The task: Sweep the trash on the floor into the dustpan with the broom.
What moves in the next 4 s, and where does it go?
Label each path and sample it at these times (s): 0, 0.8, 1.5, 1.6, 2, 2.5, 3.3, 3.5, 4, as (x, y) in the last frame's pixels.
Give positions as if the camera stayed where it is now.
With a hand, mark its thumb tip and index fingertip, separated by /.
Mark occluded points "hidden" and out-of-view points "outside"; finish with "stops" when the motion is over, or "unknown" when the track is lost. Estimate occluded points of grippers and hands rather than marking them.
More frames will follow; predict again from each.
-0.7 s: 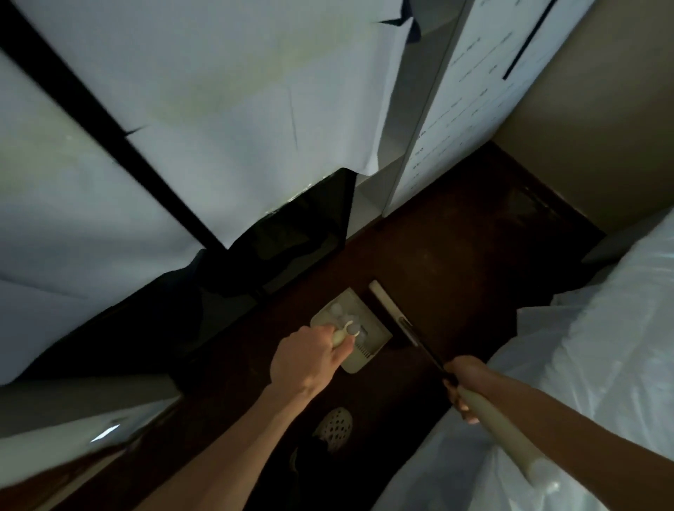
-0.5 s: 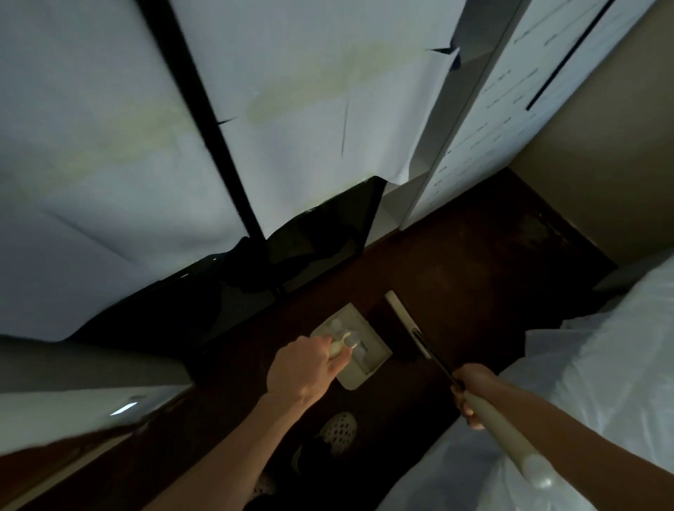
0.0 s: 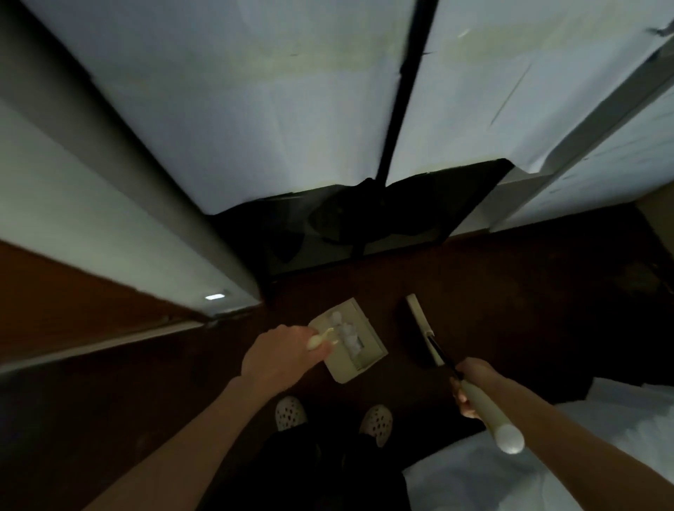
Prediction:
cream broom with metal shaft: (443, 356) (302, 426) outside outside outside outside hidden hidden hidden
cream long-handled dustpan: (348, 340) (233, 410) outside outside outside outside hidden hidden hidden
crumpled white paper scraps: (348, 333) (134, 451) outside outside outside outside hidden hidden hidden
left hand: (331, 338)/(317, 348) (221, 415)/(209, 421) outside outside outside outside unknown
right hand: (462, 373)/(458, 387) (338, 444)/(329, 463) outside outside outside outside unknown

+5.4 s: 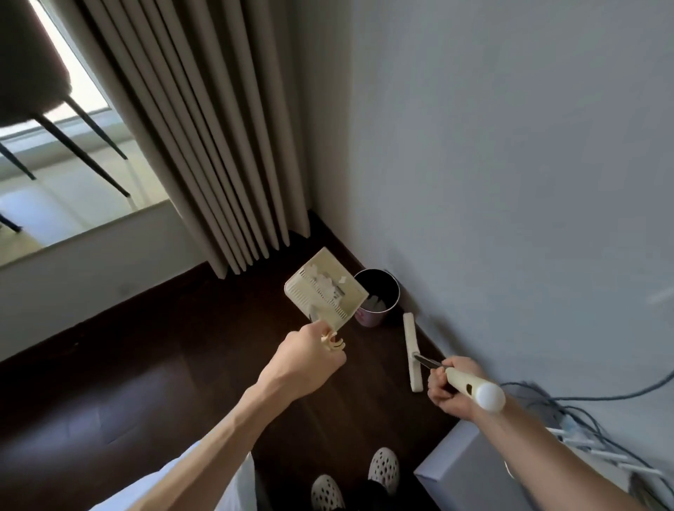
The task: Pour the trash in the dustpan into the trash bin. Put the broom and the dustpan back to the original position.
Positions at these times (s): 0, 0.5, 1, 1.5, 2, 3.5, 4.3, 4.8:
cream broom with metal shaft: (431, 363) (425, 343) (429, 348) (428, 345) (424, 347) (422, 350) (427, 335) (430, 307)
cream long-handled dustpan: (324, 293) (357, 256) (363, 256) (364, 253) (363, 253) (363, 275) (396, 339) (412, 303)
crumpled white paper scraps: (326, 284) (353, 266) (363, 297) (374, 304) stops
left hand: (337, 351)/(337, 339) (385, 337)/(381, 327) (395, 377)/(393, 360) (404, 376)/(402, 366) (410, 382)/(409, 375) (379, 332)/(374, 317) (387, 342)/(382, 347) (431, 313)/(433, 310)
right hand: (438, 374)/(438, 370) (435, 352)/(433, 347) (437, 355)/(435, 353) (435, 353)/(431, 350) (433, 356)/(428, 351) (428, 351)/(423, 353) (432, 345)/(424, 341) (430, 315)/(427, 311)

